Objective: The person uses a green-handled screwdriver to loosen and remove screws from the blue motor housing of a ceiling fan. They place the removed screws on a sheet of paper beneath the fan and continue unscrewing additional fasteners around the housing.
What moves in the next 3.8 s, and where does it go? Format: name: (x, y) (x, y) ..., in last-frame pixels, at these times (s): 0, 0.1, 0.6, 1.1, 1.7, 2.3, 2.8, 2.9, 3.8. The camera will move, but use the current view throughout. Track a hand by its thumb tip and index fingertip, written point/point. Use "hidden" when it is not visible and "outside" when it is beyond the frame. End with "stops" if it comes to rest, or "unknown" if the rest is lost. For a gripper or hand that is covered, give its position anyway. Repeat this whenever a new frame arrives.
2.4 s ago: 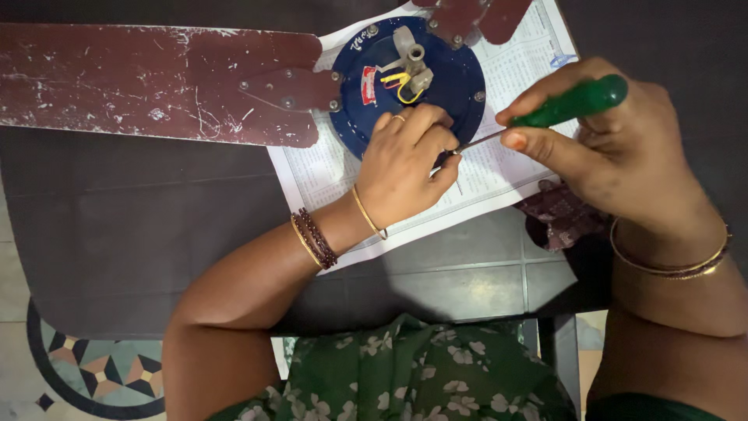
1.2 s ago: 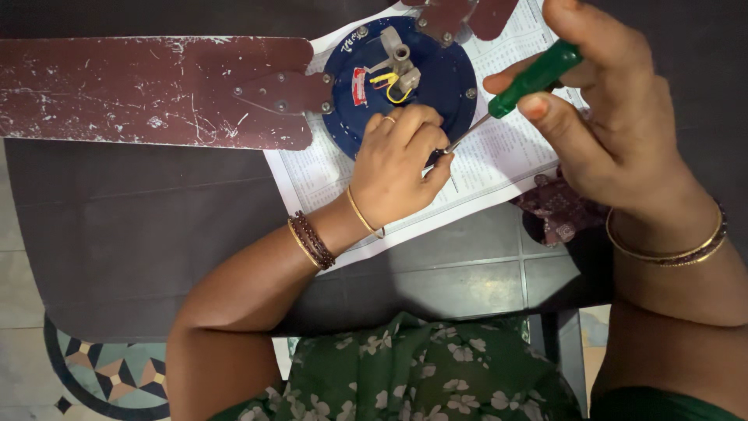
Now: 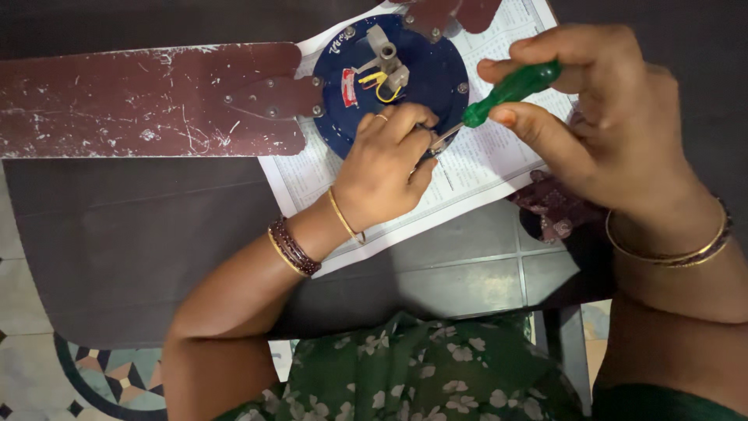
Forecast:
green-handled screwdriver: (493, 103) (509, 98) (548, 93) (517, 71) (509, 75) (464, 120) (466, 123) (467, 122) (473, 119)
left hand: (430, 166)/(430, 151) (427, 164)/(426, 151) (435, 152)/(431, 144) (431, 151)/(435, 146) (440, 150)/(438, 139) (436, 160)/(426, 151) stops
right hand: (503, 106)/(540, 55) (524, 99)/(551, 48) (574, 74)/(606, 15) (534, 55)/outside (515, 56)/outside (456, 86)/(440, 47) (452, 87)/(435, 51) stops

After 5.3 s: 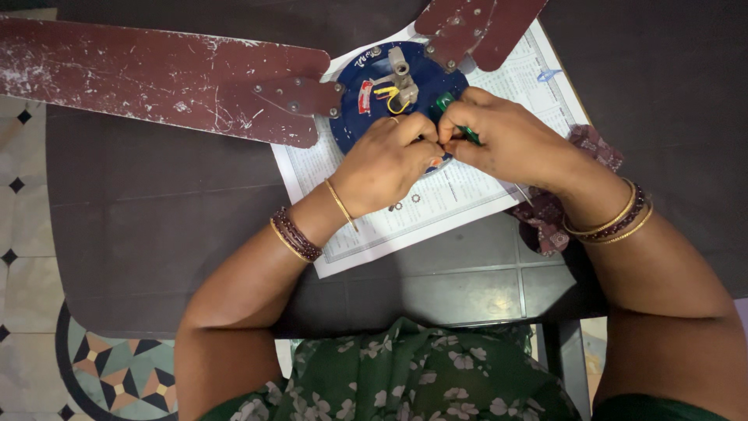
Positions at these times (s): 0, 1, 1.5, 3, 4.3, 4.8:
green-handled screwdriver: (473, 138) (471, 138) (470, 138) (500, 80) (496, 98) (477, 121)
left hand: (434, 164)/(435, 161) (431, 180)/(432, 169) (438, 178)/(437, 165) (437, 173)/(430, 163) stops
right hand: (452, 151)/(449, 139) (453, 150)/(449, 137) (449, 152)/(449, 139) (497, 60)/(501, 40) (485, 105)/(526, 31) (472, 129)/(492, 66)

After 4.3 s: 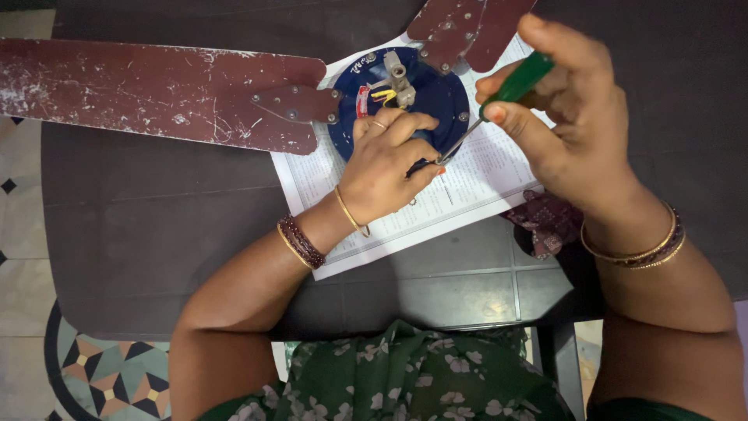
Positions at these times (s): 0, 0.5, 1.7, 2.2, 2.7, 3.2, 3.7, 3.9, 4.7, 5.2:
green-handled screwdriver: (500, 103) (482, 125) (483, 125) (477, 117) (480, 131) (472, 123) (482, 129) (500, 125) (480, 123) (461, 121)
right hand: (489, 110)/(531, 39) (477, 133)/(498, 72) (492, 124)/(512, 67) (466, 133)/(509, 49) (449, 157)/(459, 123) (454, 146)/(444, 122) (448, 148)/(469, 127) (449, 142)/(462, 118) (453, 146)/(456, 123) (457, 135)/(442, 119)

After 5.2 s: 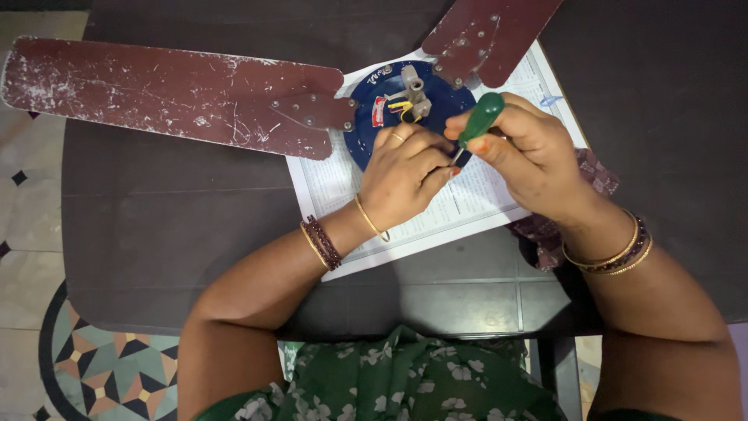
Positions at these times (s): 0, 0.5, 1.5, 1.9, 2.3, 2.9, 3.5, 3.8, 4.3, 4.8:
green-handled screwdriver: (475, 129) (470, 139) (481, 120) (491, 127) (489, 135) (494, 119) (497, 126) (472, 117) (468, 139) (470, 128)
left hand: (455, 173)/(447, 169) (455, 173)/(449, 161) (456, 173)/(448, 168) (456, 172)/(451, 152) (456, 171)/(446, 161) (451, 171)/(442, 167) (451, 177)/(438, 171) (451, 175)/(434, 173) (430, 168)/(427, 138) (492, 156)/(448, 127)
right hand: (471, 142)/(456, 126) (457, 162)/(462, 140) (474, 138)/(473, 119) (467, 152)/(488, 114) (459, 161)/(470, 138) (487, 133)/(468, 108) (462, 149)/(489, 123) (476, 131)/(458, 108) (450, 163)/(469, 132) (454, 151)/(479, 123)

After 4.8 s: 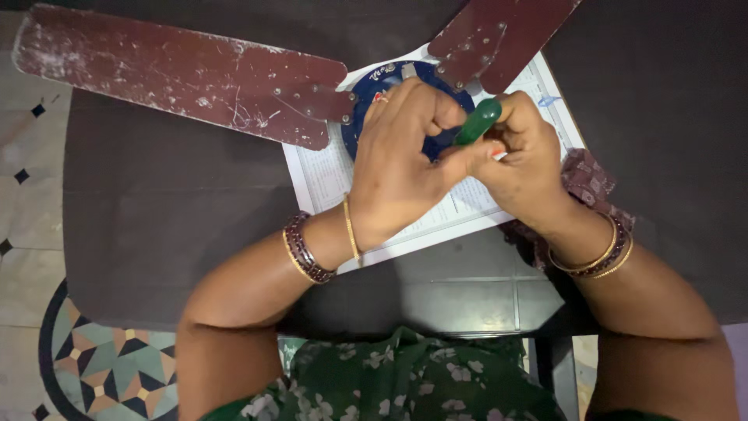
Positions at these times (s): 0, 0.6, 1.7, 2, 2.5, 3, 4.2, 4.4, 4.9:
green-handled screwdriver: (472, 129) (482, 127) (474, 124) (481, 127) (481, 125) (474, 112) (471, 120) (467, 118) (464, 115)
left hand: (494, 157)/(451, 127) (486, 150)/(479, 131) (470, 156)/(458, 136) (482, 164)/(458, 130) (475, 160)/(457, 140) (475, 147)/(448, 137) (477, 156)/(446, 132) (474, 149)/(440, 133) (470, 147)/(439, 131)
right hand: (456, 152)/(481, 124) (542, 98)/(522, 55) (485, 141)/(458, 101) (478, 155)/(479, 113) (481, 151)/(459, 111) (446, 139)/(463, 103) (460, 142)/(465, 111) (454, 143)/(462, 108) (448, 134)/(468, 109)

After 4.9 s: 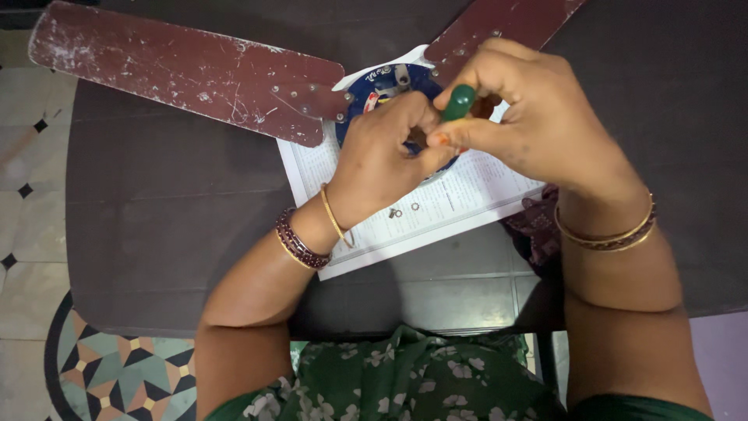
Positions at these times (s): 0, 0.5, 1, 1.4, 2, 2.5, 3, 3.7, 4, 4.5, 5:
green-handled screwdriver: (452, 113) (454, 122) (458, 122) (447, 118) (462, 118) (458, 123) (464, 114) (467, 103) (478, 84) (488, 85) (497, 89)
left hand: (460, 145)/(429, 130) (453, 153)/(445, 128) (422, 204)/(450, 122) (415, 193)/(429, 144) (416, 202)/(431, 140) (425, 198)/(430, 126) (436, 196)/(431, 120) (438, 192)/(430, 118) (443, 189)/(430, 115) (437, 194)/(429, 113) (439, 188)/(430, 111)
right hand: (437, 133)/(456, 108) (448, 149)/(442, 114) (458, 144)/(456, 112) (451, 126)/(436, 97) (460, 128)/(452, 104) (454, 130)/(448, 107) (458, 114)/(458, 97) (453, 104)/(465, 79) (457, 70)/(488, 59) (471, 80)/(492, 18) (497, 76)/(485, 19)

